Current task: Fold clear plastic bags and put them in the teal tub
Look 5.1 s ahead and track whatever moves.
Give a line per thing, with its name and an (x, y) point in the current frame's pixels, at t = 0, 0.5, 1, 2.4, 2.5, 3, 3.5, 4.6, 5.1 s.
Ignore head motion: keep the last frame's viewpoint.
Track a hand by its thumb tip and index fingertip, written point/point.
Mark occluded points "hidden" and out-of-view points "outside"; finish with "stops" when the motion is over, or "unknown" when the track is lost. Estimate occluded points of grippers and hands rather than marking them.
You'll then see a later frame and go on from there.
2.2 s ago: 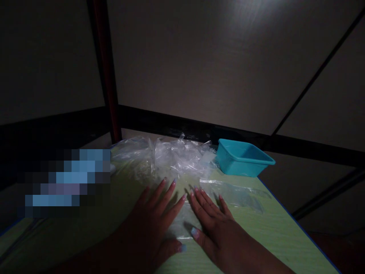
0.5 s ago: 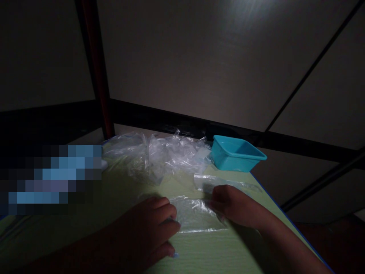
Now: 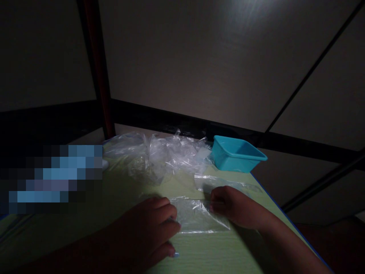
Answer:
clear plastic bag: (188, 215) (187, 213) (186, 212) (190, 208) (191, 207) (190, 203) (190, 201) (187, 203) (182, 200)
left hand: (174, 247)/(179, 240) (172, 234)/(176, 231) (170, 238)/(183, 227) (173, 270)/(191, 219) (174, 269)/(191, 219) (175, 260)/(190, 215) unknown
right hand: (212, 208)/(216, 212) (213, 206)/(213, 207) (207, 195)/(214, 199) (213, 178)/(212, 187) (217, 174)/(209, 183) (198, 196)/(196, 179) (209, 184)/(195, 179) (193, 203)/(187, 182) (179, 223)/(173, 191)

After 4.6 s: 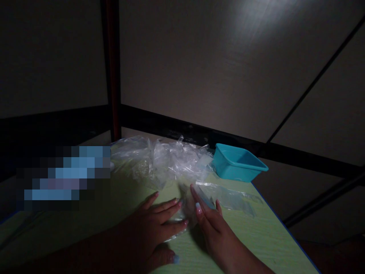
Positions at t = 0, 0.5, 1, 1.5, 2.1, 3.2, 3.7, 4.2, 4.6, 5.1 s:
clear plastic bag: (189, 209) (185, 206) (167, 220) (165, 223) (165, 224) (174, 216) stops
left hand: (175, 261)/(191, 223) (175, 259)/(188, 235) (172, 256)/(188, 226) (169, 252)/(189, 219) (170, 255)/(189, 214) (168, 202)/(164, 214) (163, 208)/(158, 216) (160, 211)/(155, 218) stops
right hand: (195, 209)/(190, 188) (181, 228)/(177, 196) (185, 248)/(180, 196) (195, 229)/(184, 194) (196, 230)/(182, 193) (206, 224)/(190, 190) (204, 224)/(191, 189) (202, 224)/(189, 189) (202, 223)/(187, 190) (202, 224)/(184, 192)

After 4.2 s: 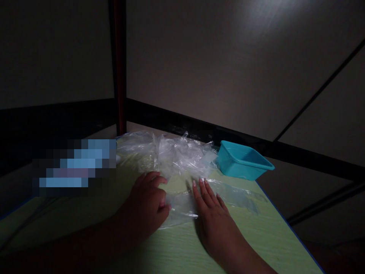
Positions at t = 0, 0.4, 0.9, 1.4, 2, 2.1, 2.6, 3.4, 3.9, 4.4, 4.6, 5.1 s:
clear plastic bag: (178, 209) (177, 209) (177, 209) (177, 209) (179, 210) (179, 209) (180, 208) (182, 210) (184, 211) (185, 208) stops
left hand: (165, 204)/(161, 210) (164, 203)/(159, 208) (163, 205)/(159, 209) (161, 206)/(158, 209) (181, 237)/(188, 201) (183, 261)/(195, 205) outside/(197, 218) (183, 267)/(196, 208) (181, 271)/(195, 213) (182, 265)/(197, 217) (183, 270)/(200, 219) (185, 262)/(200, 212)
right hand: (207, 218)/(193, 184) (207, 218)/(192, 185) (207, 218)/(189, 187) (206, 219)/(190, 187) (204, 218)/(188, 189) (204, 218)/(188, 190) (204, 217)/(195, 188) (197, 236)/(189, 199) (194, 240)/(190, 203) (212, 203)/(208, 207) (211, 207)/(210, 212) (212, 207)/(204, 208)

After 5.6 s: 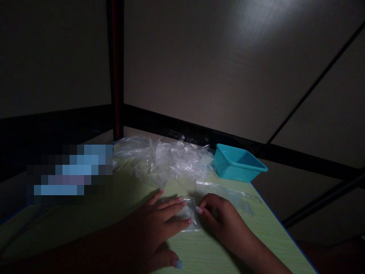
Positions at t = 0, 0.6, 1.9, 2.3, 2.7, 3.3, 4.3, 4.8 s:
clear plastic bag: (184, 215) (184, 214) (181, 221) (181, 221) (182, 220) (176, 217) (170, 218) (177, 215)
left hand: (178, 271)/(194, 222) outside/(196, 232) outside/(198, 237) (182, 267)/(200, 232) (182, 250)/(197, 219) (182, 252)/(199, 222) (164, 183)/(174, 172) (168, 196)/(174, 186)
right hand: (200, 211)/(199, 215) (204, 211)/(200, 208) (203, 229)/(190, 218) (200, 227)/(191, 225) (199, 216)/(191, 214) (183, 260)/(171, 222) (190, 236)/(179, 204) (194, 236)/(186, 200)

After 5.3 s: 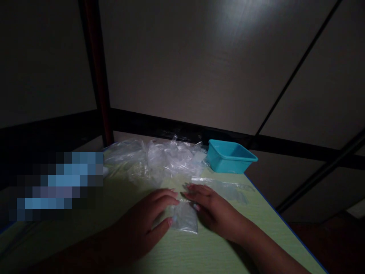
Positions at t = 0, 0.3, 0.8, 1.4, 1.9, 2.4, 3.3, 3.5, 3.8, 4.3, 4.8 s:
clear plastic bag: (180, 217) (181, 217) (179, 215) (178, 209) (179, 208) (174, 210) (177, 209) (176, 208) (178, 210) (184, 203) (182, 208)
left hand: (169, 219)/(181, 204) (172, 259)/(189, 217) (175, 265)/(192, 228) (173, 258)/(189, 220) (172, 253)/(188, 217) (172, 223)/(180, 189) (175, 245)/(189, 214) (178, 244)/(189, 212) (169, 232)/(183, 201) (172, 204)/(175, 211) (168, 193)/(168, 189)
right hand: (200, 208)/(184, 195) (205, 190)/(197, 189) (207, 185)/(203, 179) (204, 191)/(198, 185) (195, 215)/(186, 201) (191, 254)/(179, 203) (196, 226)/(189, 229) (194, 228)/(185, 227) (193, 233)/(182, 229) (204, 196)/(198, 203) (204, 184)/(200, 197)

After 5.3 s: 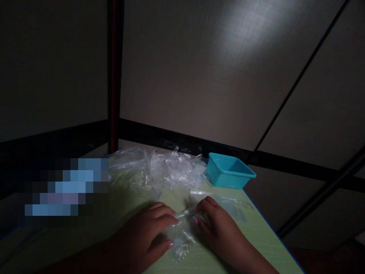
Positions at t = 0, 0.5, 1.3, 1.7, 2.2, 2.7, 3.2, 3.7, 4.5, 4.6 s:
clear plastic bag: (182, 233) (178, 234) (175, 233) (176, 235) (176, 238) (177, 238) (179, 235) (177, 239) (177, 234) (176, 235)
left hand: (168, 241)/(180, 226) (166, 240)/(181, 217) (161, 225)/(172, 211) (164, 238)/(175, 212) (163, 240)/(178, 215) (172, 235)/(169, 243) (171, 232)/(170, 241) (171, 230)/(170, 240) (173, 225)/(172, 241) (174, 226)/(171, 241)
right hand: (200, 221)/(196, 216) (190, 251)/(185, 241) (187, 232)/(182, 228) (189, 237)/(184, 231) (190, 236)/(185, 233) (190, 231)/(184, 227) (191, 229)/(188, 226) (182, 266)/(182, 241) (185, 240)/(187, 243) (183, 243)/(185, 245)

